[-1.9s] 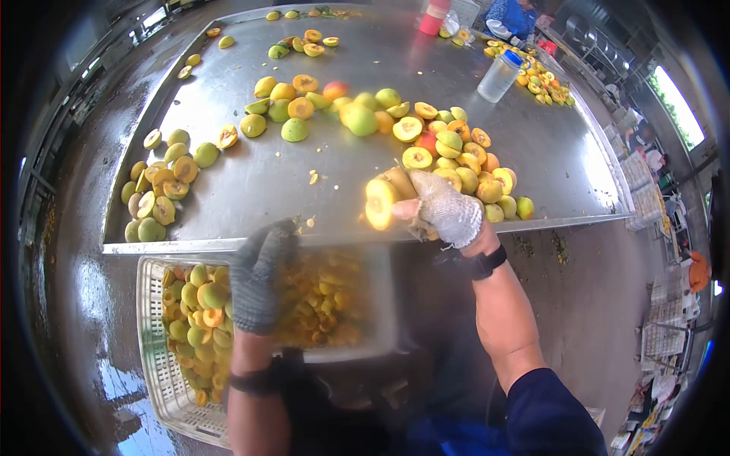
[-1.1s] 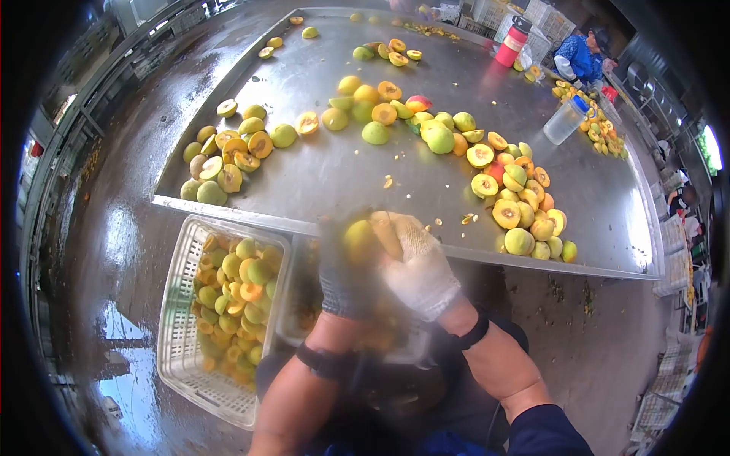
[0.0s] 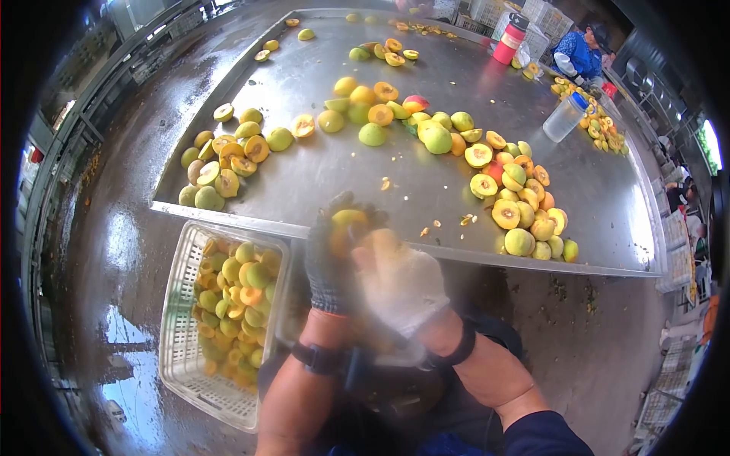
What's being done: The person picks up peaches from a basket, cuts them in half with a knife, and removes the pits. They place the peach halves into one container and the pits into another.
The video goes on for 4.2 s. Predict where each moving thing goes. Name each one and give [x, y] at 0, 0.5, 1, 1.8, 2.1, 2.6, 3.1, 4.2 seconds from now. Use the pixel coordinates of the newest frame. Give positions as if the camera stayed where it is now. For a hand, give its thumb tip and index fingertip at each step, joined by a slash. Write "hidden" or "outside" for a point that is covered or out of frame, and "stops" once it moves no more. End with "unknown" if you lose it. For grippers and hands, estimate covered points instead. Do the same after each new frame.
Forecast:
wooden-handled pitting knife: [382, 247] [370, 259] hidden hidden hidden hidden hidden [424, 238]
yellow peach half: [348, 229] [344, 241] [349, 238] [364, 232] [370, 240] [379, 253] hidden hidden
yellow-green peach half: [506, 213] [506, 213] [506, 213] [506, 213] [506, 213] [506, 213] [506, 213] [384, 228]
left hand: [321, 212]/[349, 198] [367, 248]/[359, 221] [338, 227]/[354, 219] [369, 221]/[370, 211] [382, 229]/[386, 226] [387, 254]/[390, 235] [341, 235]/[344, 222] [413, 256]/[376, 193]
right hand: [360, 252]/[374, 246] [349, 275]/[366, 264] [346, 265]/[353, 279] [377, 258]/[385, 253] [386, 260]/[392, 269] [386, 275]/[394, 292] [408, 314]/[405, 293] [412, 234]/[392, 237]

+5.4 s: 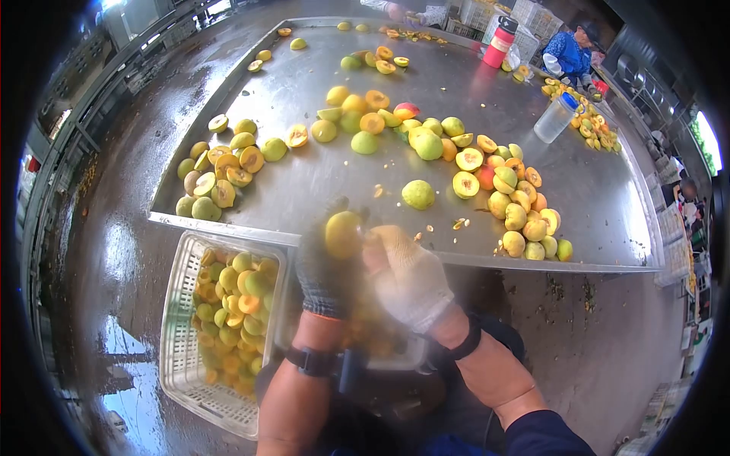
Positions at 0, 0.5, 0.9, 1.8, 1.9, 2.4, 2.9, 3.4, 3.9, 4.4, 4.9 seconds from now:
yellow-green peach half: [343, 234] [350, 234] [349, 242] [357, 254] [361, 248] [363, 251] [363, 255] [365, 256] [366, 256] [331, 260] hidden
left hand: [343, 222]/[344, 205] [328, 219]/[348, 211] [360, 242]/[353, 224] [391, 266]/[367, 241] [393, 262]/[369, 237] [378, 246]/[371, 241] [381, 254]/[367, 241] [377, 240]/[377, 236] [358, 231]/[366, 240] [336, 249]/[336, 230] [235, 254]/[229, 246]
right hand: [367, 252]/[374, 238] [355, 259]/[371, 248] [358, 273]/[372, 260] [355, 279]/[360, 277] [359, 285]/[368, 277] [363, 279]/[363, 279] [371, 287]/[376, 286] [376, 274]/[385, 268] [374, 281]/[384, 278] [389, 300]/[379, 268] [412, 209]/[427, 180]

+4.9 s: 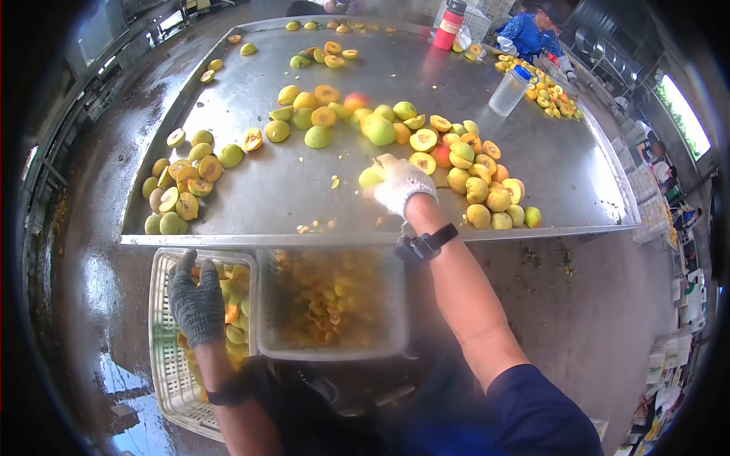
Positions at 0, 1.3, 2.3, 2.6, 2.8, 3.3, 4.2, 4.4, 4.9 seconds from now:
wooden-handled pitting knife: hidden [366, 222] [384, 204] [371, 214] [359, 223] [338, 219] [329, 238] [326, 242] [320, 253]
green-skinned peach half: [373, 179] [338, 234] [329, 230] [302, 226] [294, 226] [319, 237] [298, 230] [294, 231] [294, 236]
left hand: [204, 263]/[198, 255] [355, 237]/[350, 216] [341, 234]/[330, 200] [282, 218]/[305, 196] [278, 217]/[293, 190] [325, 243]/[312, 217] [297, 225]/[301, 210] [288, 226]/[295, 211] [299, 235]/[296, 221]
right hand: [370, 195]/[381, 164] [355, 238]/[362, 223] [366, 213]/[368, 192] [366, 207]/[352, 207] [345, 225]/[340, 225] [326, 229]/[332, 206] [311, 251]/[318, 242] [304, 251]/[317, 248] [298, 265]/[313, 260]

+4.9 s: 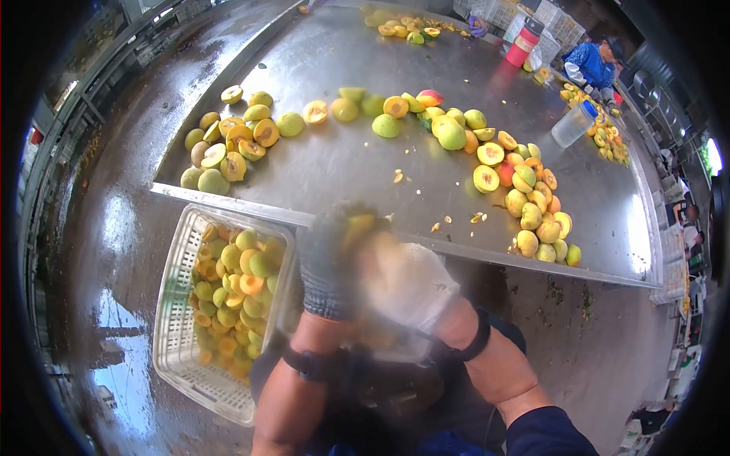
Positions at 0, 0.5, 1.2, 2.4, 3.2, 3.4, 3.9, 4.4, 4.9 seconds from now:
wooden-handled pitting knife: [382, 251] hidden hidden [402, 259] [392, 265] [401, 266] [501, 234] [551, 215] [583, 224]
left hand: [365, 228]/[363, 211] [373, 225]/[372, 217] [370, 225]/[365, 222] [403, 232]/[391, 223] [333, 206]/[364, 207] [306, 209]/[351, 200] [275, 224]/[275, 207] [270, 221]/[268, 205] [308, 211]/[310, 198]
right hand: [357, 260]/[371, 256] [362, 264]/[361, 260] [361, 258]/[372, 260] [388, 258]/[390, 257] [379, 272]/[378, 254] [379, 285]/[376, 254] [488, 239]/[497, 224] [542, 209]/[541, 218] [576, 225]/[577, 225]

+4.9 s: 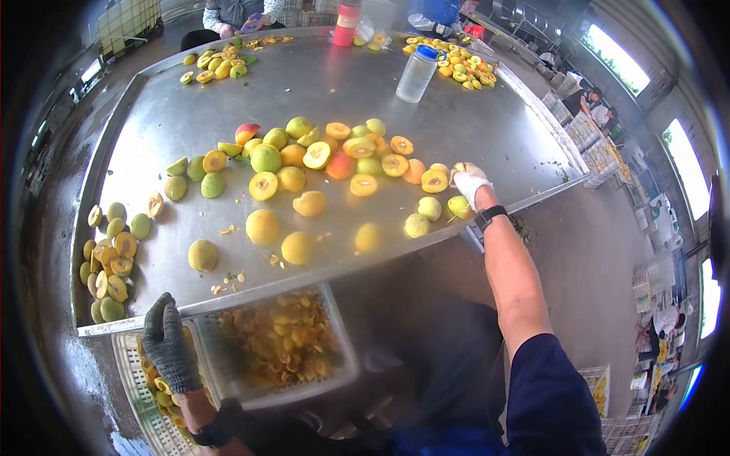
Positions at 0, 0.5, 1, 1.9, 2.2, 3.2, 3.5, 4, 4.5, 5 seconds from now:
wooden-handled pitting knife: [460, 170] [396, 182] [340, 183] [249, 248] [204, 285] [220, 313] hidden hidden hidden hidden
orange-fleshed peach half: [364, 185] [364, 185] [322, 207] [196, 279] [196, 315] [200, 309] [201, 308] [219, 310] [221, 301] [231, 311]
green blushed peach half: [460, 206] [403, 222] [397, 222] [386, 223] stops
left hand: [169, 310]/[167, 296] [188, 305]/[186, 293] [197, 303]/[196, 289] [158, 307]/[166, 291] [175, 324]/[185, 291] [188, 303]/[183, 280] [177, 306]/[190, 290] [226, 316]/[210, 296] [222, 310]/[212, 295] [244, 319]/[226, 301]
right hand: [452, 175]/[455, 173] [388, 192]/[391, 191] [332, 202]/[333, 193] [189, 302]/[196, 279] [190, 294]/[195, 287] [208, 331]/[216, 318] [208, 337]/[219, 327] [221, 348]/[238, 335] [227, 337]/[239, 324] [239, 345]/[250, 332]

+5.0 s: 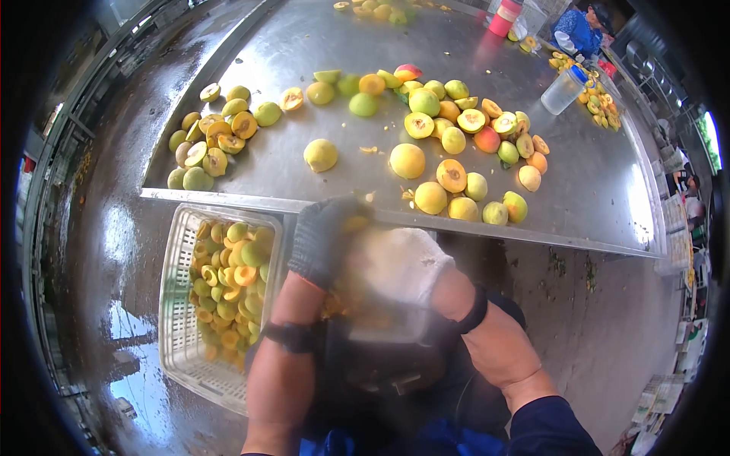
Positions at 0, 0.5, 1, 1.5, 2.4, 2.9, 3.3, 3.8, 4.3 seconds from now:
wooden-handled pitting knife: hidden hidden hidden hidden [394, 196] [417, 191] [395, 218] [376, 224] hidden
orange-fleshed peach half: [356, 222] [327, 227] [293, 232] hidden hidden hidden hidden hidden hidden
pale yellow peach half: [321, 155] [321, 155] [321, 155] [315, 152] [352, 205] [354, 205] [354, 203] [349, 206] [351, 210]
left hand: [378, 232]/[365, 209] [342, 197]/[357, 208] [279, 205]/[300, 194] [222, 221]/[217, 215] [355, 204]/[352, 193] [383, 214]/[360, 177] [356, 191]/[356, 170] [325, 193]/[343, 182] [340, 200]/[346, 183]
right hand: [354, 258]/[366, 250] [370, 242]/[357, 258] [382, 288]/[380, 264] [305, 169]/[321, 146] [370, 200]/[370, 210] [407, 206]/[410, 191] [370, 231]/[383, 223] [353, 236]/[369, 229] [351, 246]/[357, 240]

